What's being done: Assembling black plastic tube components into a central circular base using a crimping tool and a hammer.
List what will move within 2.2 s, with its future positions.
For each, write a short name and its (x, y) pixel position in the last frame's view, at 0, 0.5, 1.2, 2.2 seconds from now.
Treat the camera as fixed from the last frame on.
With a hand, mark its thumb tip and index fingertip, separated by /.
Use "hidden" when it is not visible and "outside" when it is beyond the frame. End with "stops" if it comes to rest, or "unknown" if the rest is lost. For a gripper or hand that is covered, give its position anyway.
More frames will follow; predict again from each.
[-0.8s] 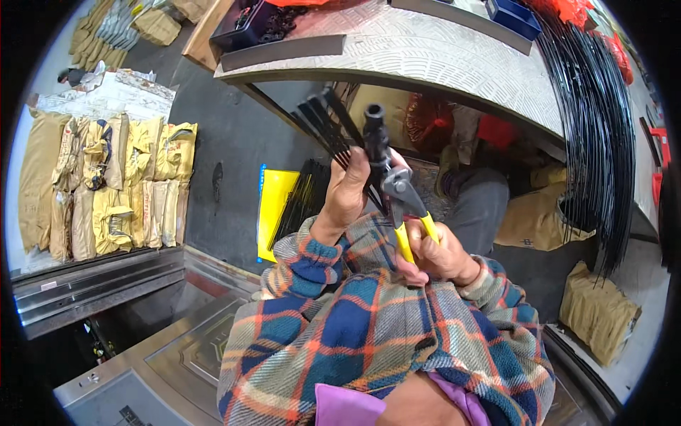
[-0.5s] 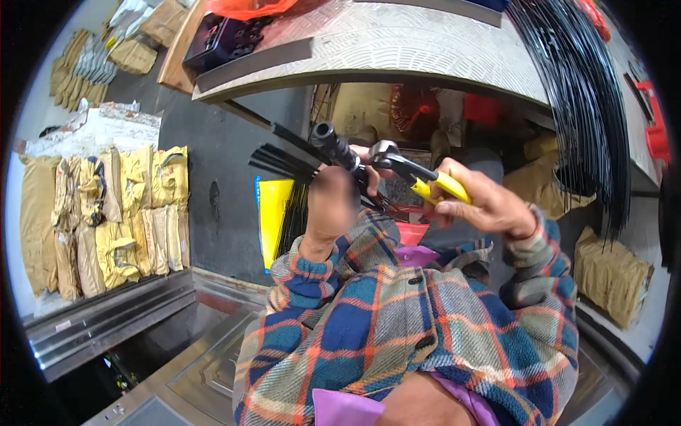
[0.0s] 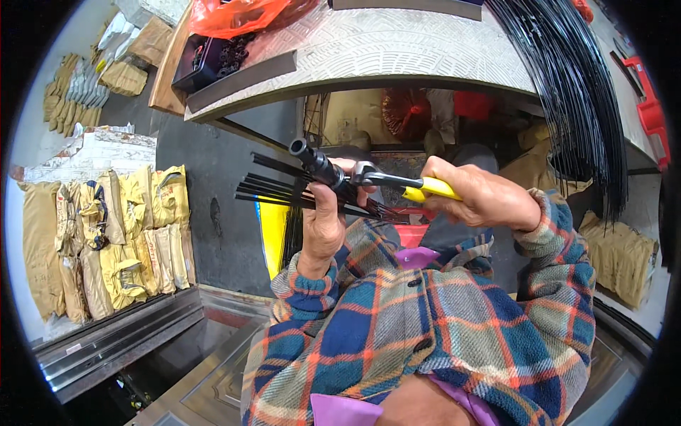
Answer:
yellow-handled crimping pliers: (402, 183) (412, 49) outside (481, 161)
black tube and rib assembly: (314, 183) (307, 162) (311, 159) (348, 227)
left hand: (311, 188)/(352, 165) (292, 164)/(333, 139) (312, 158)/(344, 146) (362, 231)/(388, 193)
right hand: (428, 208)/(431, 192) (402, 89)/(406, 86) outside (393, 216)/(399, 210)

